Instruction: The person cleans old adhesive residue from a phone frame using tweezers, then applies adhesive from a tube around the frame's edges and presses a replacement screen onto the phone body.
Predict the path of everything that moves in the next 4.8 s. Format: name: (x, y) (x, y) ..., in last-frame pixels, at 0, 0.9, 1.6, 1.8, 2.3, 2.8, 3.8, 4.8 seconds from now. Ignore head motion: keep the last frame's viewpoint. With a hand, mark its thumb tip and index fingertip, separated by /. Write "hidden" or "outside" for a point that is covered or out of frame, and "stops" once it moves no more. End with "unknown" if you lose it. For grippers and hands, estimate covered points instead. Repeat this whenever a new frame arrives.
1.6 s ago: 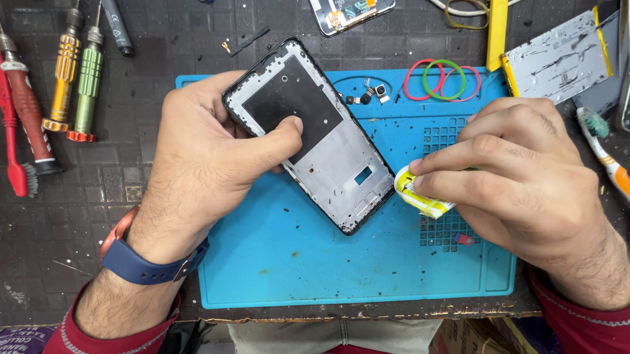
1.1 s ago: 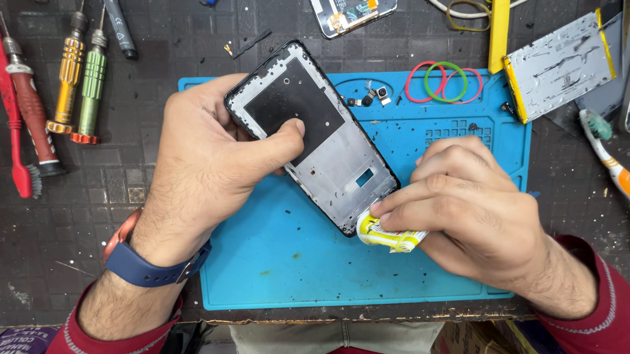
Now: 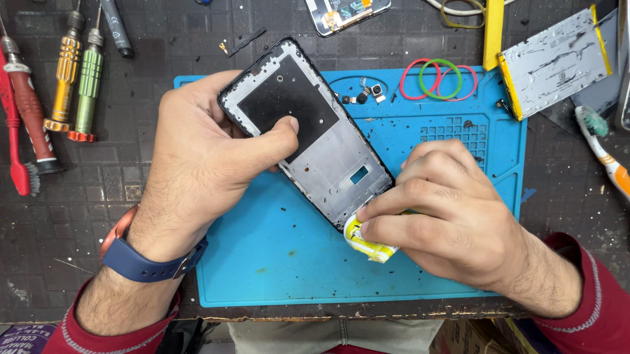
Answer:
phone frame with silver interior: (306, 136) (315, 162) (342, 195) (336, 203) (334, 208) (349, 195) (342, 204) (342, 204)
yellow adhesive tube: (368, 240) outside outside outside outside outside (536, 91) (554, 106)
left hand: (295, 125)/(289, 111) (302, 153)/(299, 144) (276, 106)/(323, 151) (273, 123)/(315, 165) (278, 131)/(323, 150) (270, 121)/(305, 129) (202, 34)/outside (193, 38)/outside
right hand: (378, 231)/(371, 222) (574, 136)/(605, 117) outside outside outside outside (554, 84)/(543, 69) (582, 98)/(576, 95)

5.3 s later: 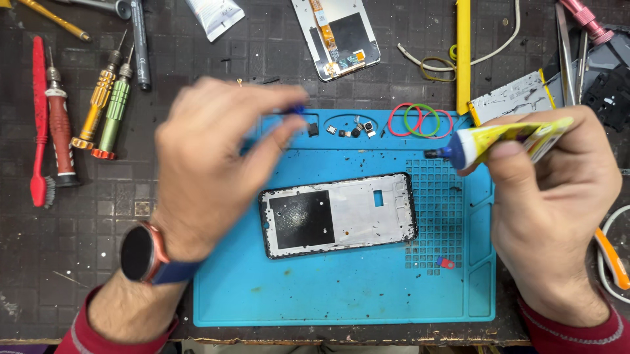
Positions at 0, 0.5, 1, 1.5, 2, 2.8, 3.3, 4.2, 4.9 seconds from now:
yellow adhesive tube: (497, 141) (438, 173) (425, 181) (419, 189) (409, 193) hidden hidden hidden hidden
small blue tube cap: (295, 109) (351, 181) (352, 189) (361, 193) (368, 193) hidden hidden hidden hidden
replacement screen with orange flex cable: (337, 31) (337, 31) (337, 31) (337, 31) (337, 31) (337, 31) outside (557, 79) (602, 81)
left hand: (290, 126)/(284, 104) (353, 200)/(349, 170) (352, 208)/(350, 180) (351, 209)/(353, 187) (347, 214)/(358, 190) (313, 167)/(260, 77) (250, 149)/(176, 87) (319, 280)/(310, 163) (293, 257)/(297, 171)
right hand: (501, 142)/(514, 143) (440, 178)/(463, 167) (432, 184)/(454, 169) (424, 192)/(450, 182) (409, 200)/(431, 198) (423, 17)/outside (318, 52)/outside (556, 127)/(541, 122) outside/(560, 88)

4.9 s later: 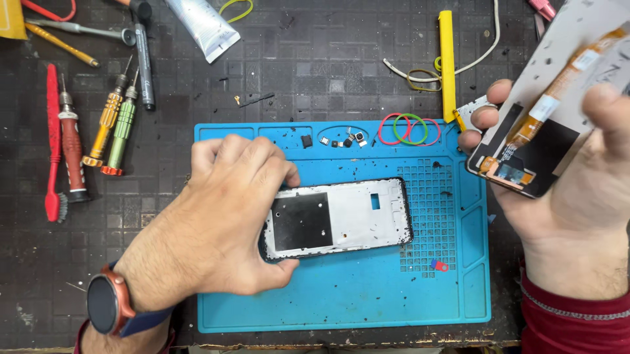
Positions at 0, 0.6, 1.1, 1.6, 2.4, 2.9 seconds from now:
phone frame with silver interior: (337, 218) (327, 182) (300, 167) (299, 162) (295, 213) (326, 211)
replacement screen with orange flex cable: (559, 93) (597, 86) (543, 98) (432, 126) (348, 208) (336, 211)
left hand: (287, 263)/(288, 182) (299, 239)/(300, 124) (278, 218)/(265, 109) (277, 210)/(256, 101) (316, 270)/(294, 159) (316, 273)/(295, 164)
right hand: (602, 101)/(526, 99) outside/(519, 85) (529, 170)/(491, 97) (446, 197)/(459, 127) (374, 248)/(379, 153) (365, 260)/(364, 162)

